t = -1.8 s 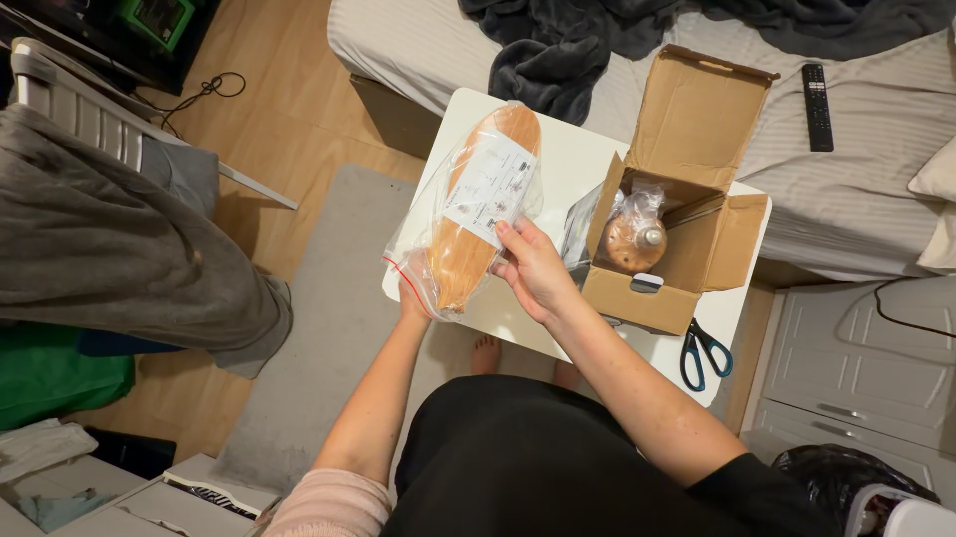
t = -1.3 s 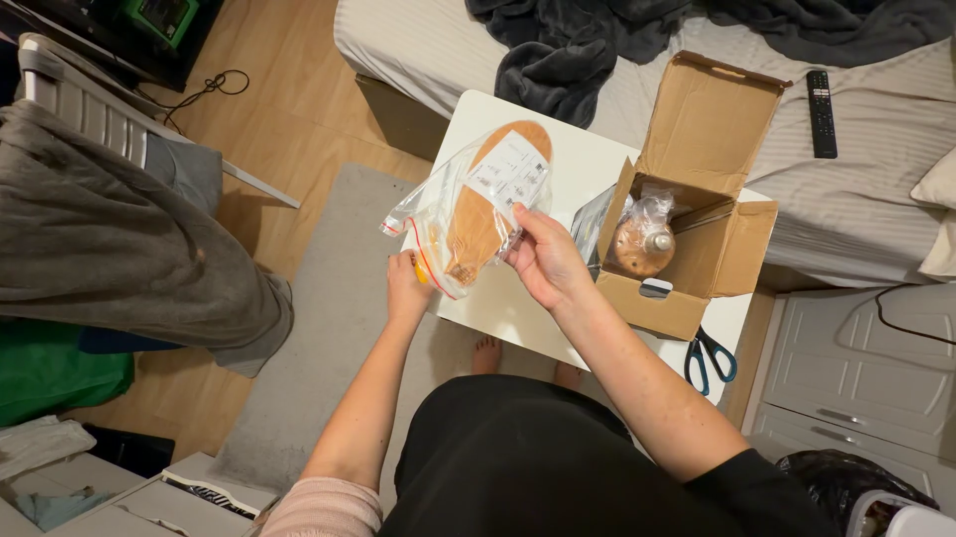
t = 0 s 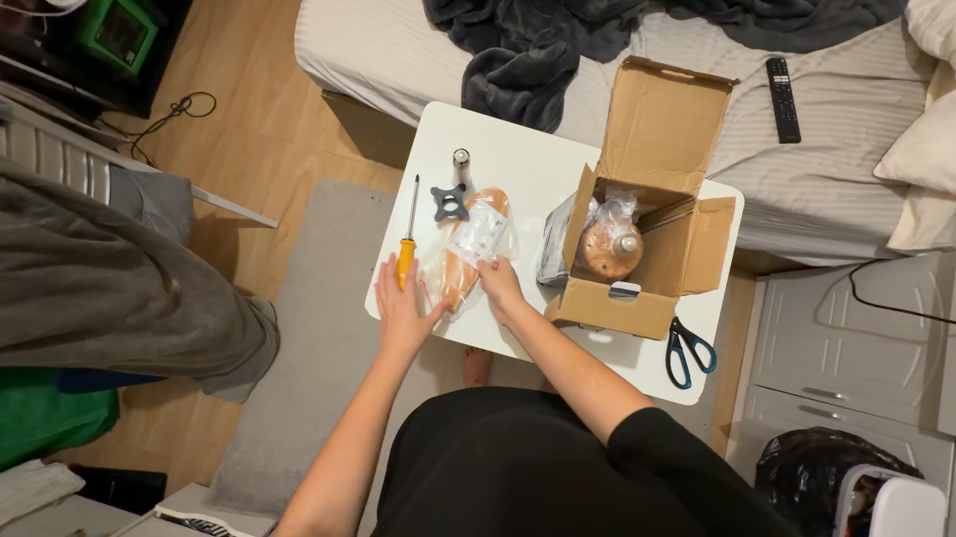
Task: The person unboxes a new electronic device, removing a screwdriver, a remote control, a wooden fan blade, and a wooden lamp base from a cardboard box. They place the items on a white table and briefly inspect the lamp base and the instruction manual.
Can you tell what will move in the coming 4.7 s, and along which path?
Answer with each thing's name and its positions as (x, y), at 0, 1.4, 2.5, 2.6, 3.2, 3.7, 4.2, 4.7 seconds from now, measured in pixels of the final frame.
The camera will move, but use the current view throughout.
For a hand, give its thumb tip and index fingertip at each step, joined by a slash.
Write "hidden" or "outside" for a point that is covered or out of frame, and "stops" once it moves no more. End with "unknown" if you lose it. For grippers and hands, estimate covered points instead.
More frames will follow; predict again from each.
bagged wooden fan blades with paper sheet: (472, 248) (529, 261) stops
yellow-handled screwdriver: (408, 243) (431, 253) stops
white remote control in plastic sleeve: hidden hidden (615, 213) (604, 227) (603, 239) (603, 243) (609, 218) (592, 221)
cardboard box: (635, 242) (644, 247) (681, 251) stops
left hand: (447, 306)/(414, 262) (568, 267)/(569, 253) (537, 217)/(557, 219) (528, 210)/(548, 211) (553, 195)/(573, 196) (559, 194)/(581, 199) (585, 259)/(589, 238) (569, 259)/(575, 240)
right hand: (476, 256)/(480, 261) (587, 249)/(593, 213) (665, 206)/(637, 221) (644, 235)/(620, 249) (617, 282)/(593, 269) (608, 289)/(588, 272) (604, 270)/(591, 253) (592, 274)/(583, 262)

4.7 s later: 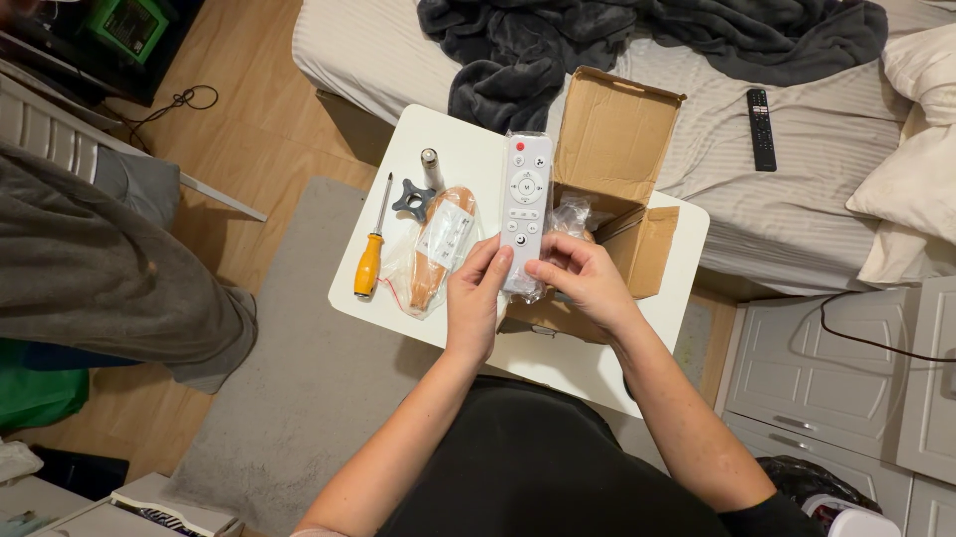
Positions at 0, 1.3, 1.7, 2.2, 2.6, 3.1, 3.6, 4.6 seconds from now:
white remote control in plastic sleeve: (524, 213) (411, 242) stops
plastic-wrapped wooden lamp base: (568, 227) (568, 227) (568, 227) (564, 241) (565, 240) (563, 234) (556, 233) (688, 204)
left hand: (507, 252)/(517, 235) (388, 256)/(379, 254) (390, 248)/(377, 239) (531, 258)/(519, 220) (518, 261)/(517, 235) (518, 262)/(517, 238) (521, 260)/(520, 233) (521, 255)/(519, 226)
right hand: (531, 268)/(526, 257) (615, 224)/(600, 217) (609, 237)/(605, 220) (546, 263)/(579, 224) (540, 248)/(570, 217) (539, 247)/(570, 216) (538, 247)/(561, 217) (678, 174)/(682, 192)

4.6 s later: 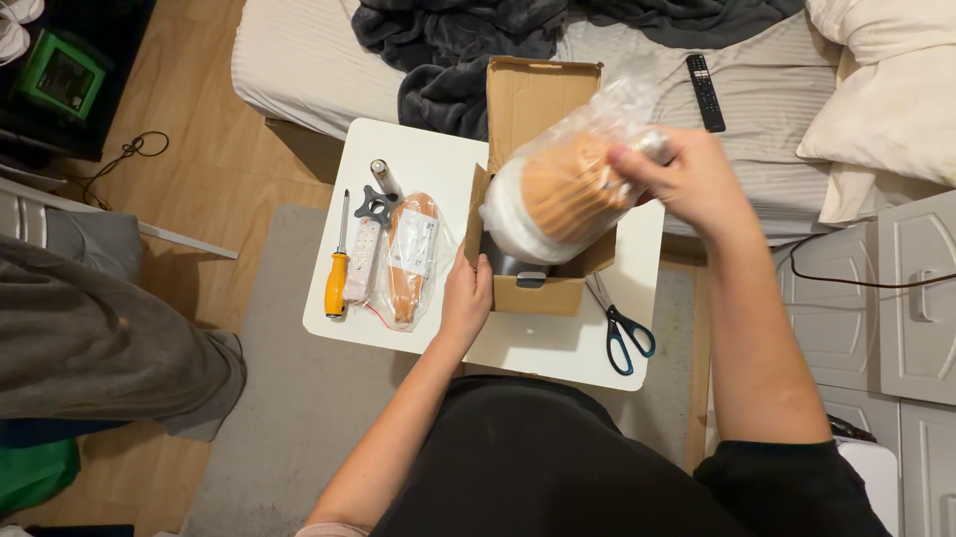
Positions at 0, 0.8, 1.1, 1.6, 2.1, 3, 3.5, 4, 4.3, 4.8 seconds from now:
plastic-wrapped wooden lamp base: (565, 191) (581, 186) (565, 179) (488, 195) (491, 230) (509, 239) (448, 236) (395, 221) (394, 204) (484, 233)
cardboard box: (541, 251) (547, 260) (547, 260) (547, 260) (547, 260) (547, 260) (547, 260) (547, 260) (587, 207) (675, 187)
left hand: (482, 256)/(477, 227) (483, 247)/(441, 200) (509, 249)/(452, 165) (443, 252)/(419, 195) (438, 269)/(455, 231) (538, 292)/(448, 171) (498, 286)/(397, 211) (439, 263)/(322, 202) (432, 246)/(318, 192) (500, 263)/(445, 209)
right hand: (614, 154)/(622, 170) (662, 128)/(621, 136) (657, 113)/(622, 125) (557, 167)/(556, 162) (520, 287)/(535, 157) (490, 293)/(523, 185) (515, 281)/(531, 154) (582, 239)/(629, 210) (613, 235)/(613, 239) (689, 226)/(686, 230)

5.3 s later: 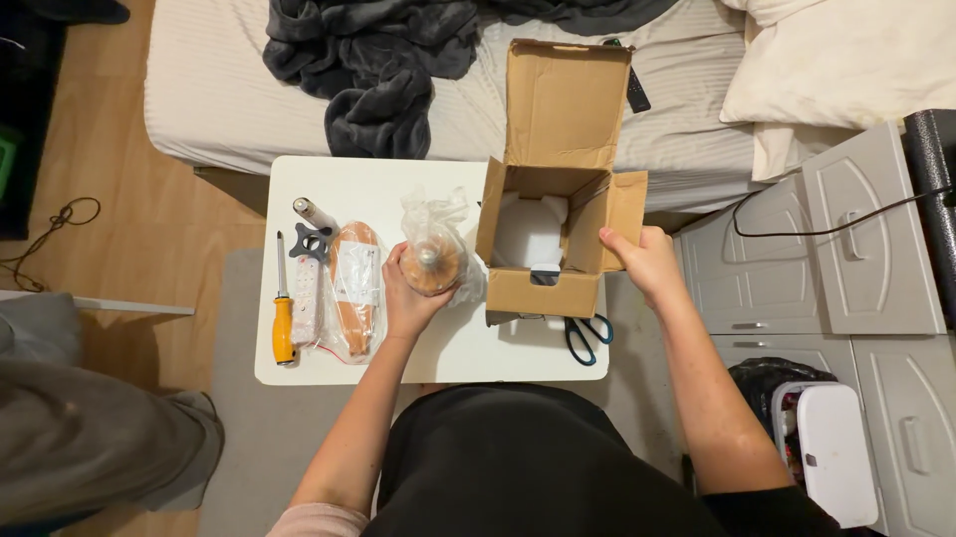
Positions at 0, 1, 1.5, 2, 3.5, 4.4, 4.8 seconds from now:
plastic-wrapped wooden lamp base: (433, 264) (463, 264) stops
cardboard box: (548, 227) (589, 206) (642, 190) (609, 209) (621, 200) (665, 227) (640, 218)
left hand: (458, 288)/(404, 246) (463, 254)/(429, 205) (501, 231)/(495, 195) (454, 226)/(479, 197) (514, 238)/(503, 198) (541, 253)/(526, 203) (532, 248)/(518, 208)
right hand: (605, 234)/(602, 235) (605, 228)/(604, 231) (614, 232)/(613, 234) (607, 232)/(607, 232) (687, 209)/(718, 176) (558, 226)/(554, 217) (557, 217)/(555, 208)

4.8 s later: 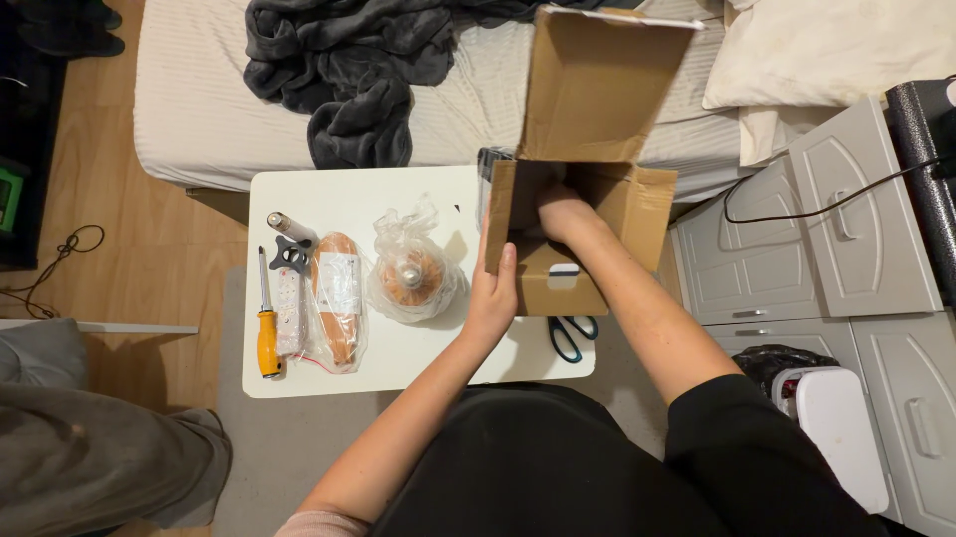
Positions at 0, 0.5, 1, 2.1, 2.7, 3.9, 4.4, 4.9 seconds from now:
cardboard box: (568, 221) (565, 194) (598, 221) (579, 205) (575, 215) (572, 201) (640, 216) (626, 218)
white foam packing insert: hidden (550, 191) (560, 194) (585, 195) (648, 153) (591, 213) (591, 213) hidden
left hand: (511, 247)/(496, 208) (498, 235)/(516, 246) (521, 248)/(533, 254) (497, 233)/(517, 231) (498, 234)/(516, 246) (498, 219)/(502, 214) (533, 296)/(542, 206) (557, 232)/(549, 211)
right hand: (543, 213)/(541, 204) (573, 196)/(566, 197) (556, 242)/(577, 221) (661, 198)/(664, 184) (718, 223)/(721, 203) (649, 201)/(648, 165) (677, 216)/(666, 176) (623, 289)/(639, 250)

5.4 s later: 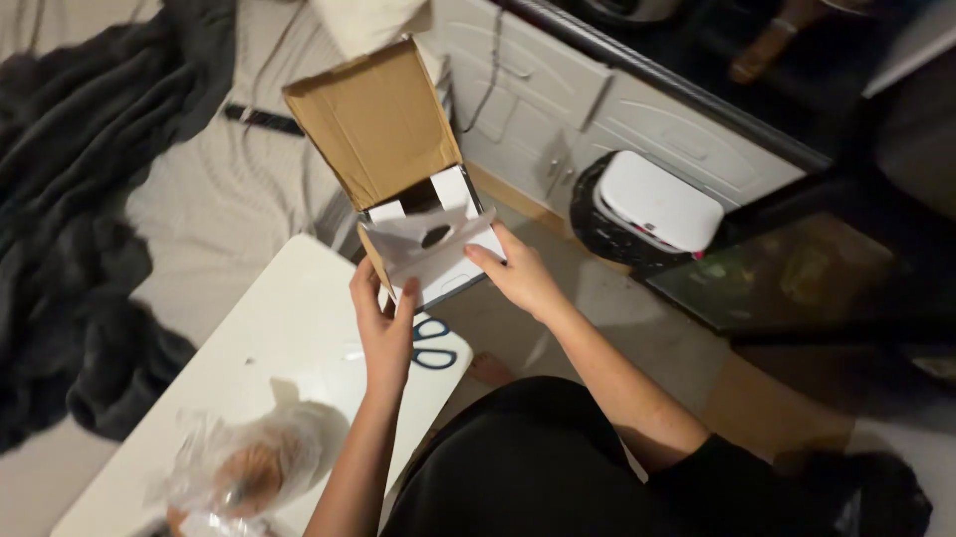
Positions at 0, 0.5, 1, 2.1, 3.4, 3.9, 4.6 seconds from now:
plastic-wrapped wooden lamp base: (261, 467) (261, 467) (261, 467) (261, 467) (261, 467) (261, 467) (274, 378)
cardboard box: (426, 231) (538, 207) (576, 118) (530, 59) (621, 139) (621, 139) hidden
left hand: (413, 283)/(376, 251) (422, 284)/(403, 250) (419, 249)/(418, 232) (457, 169)/(454, 158) (361, 255)/(359, 241) (262, 396)/(245, 385) (330, 369)/(279, 381)
right hand: (471, 250)/(483, 217) (567, 242)/(572, 233) (593, 153)/(602, 146) (563, 87)/(590, 79) (350, 218)/(339, 224) (284, 326)/(269, 326) (317, 352)/(316, 346)

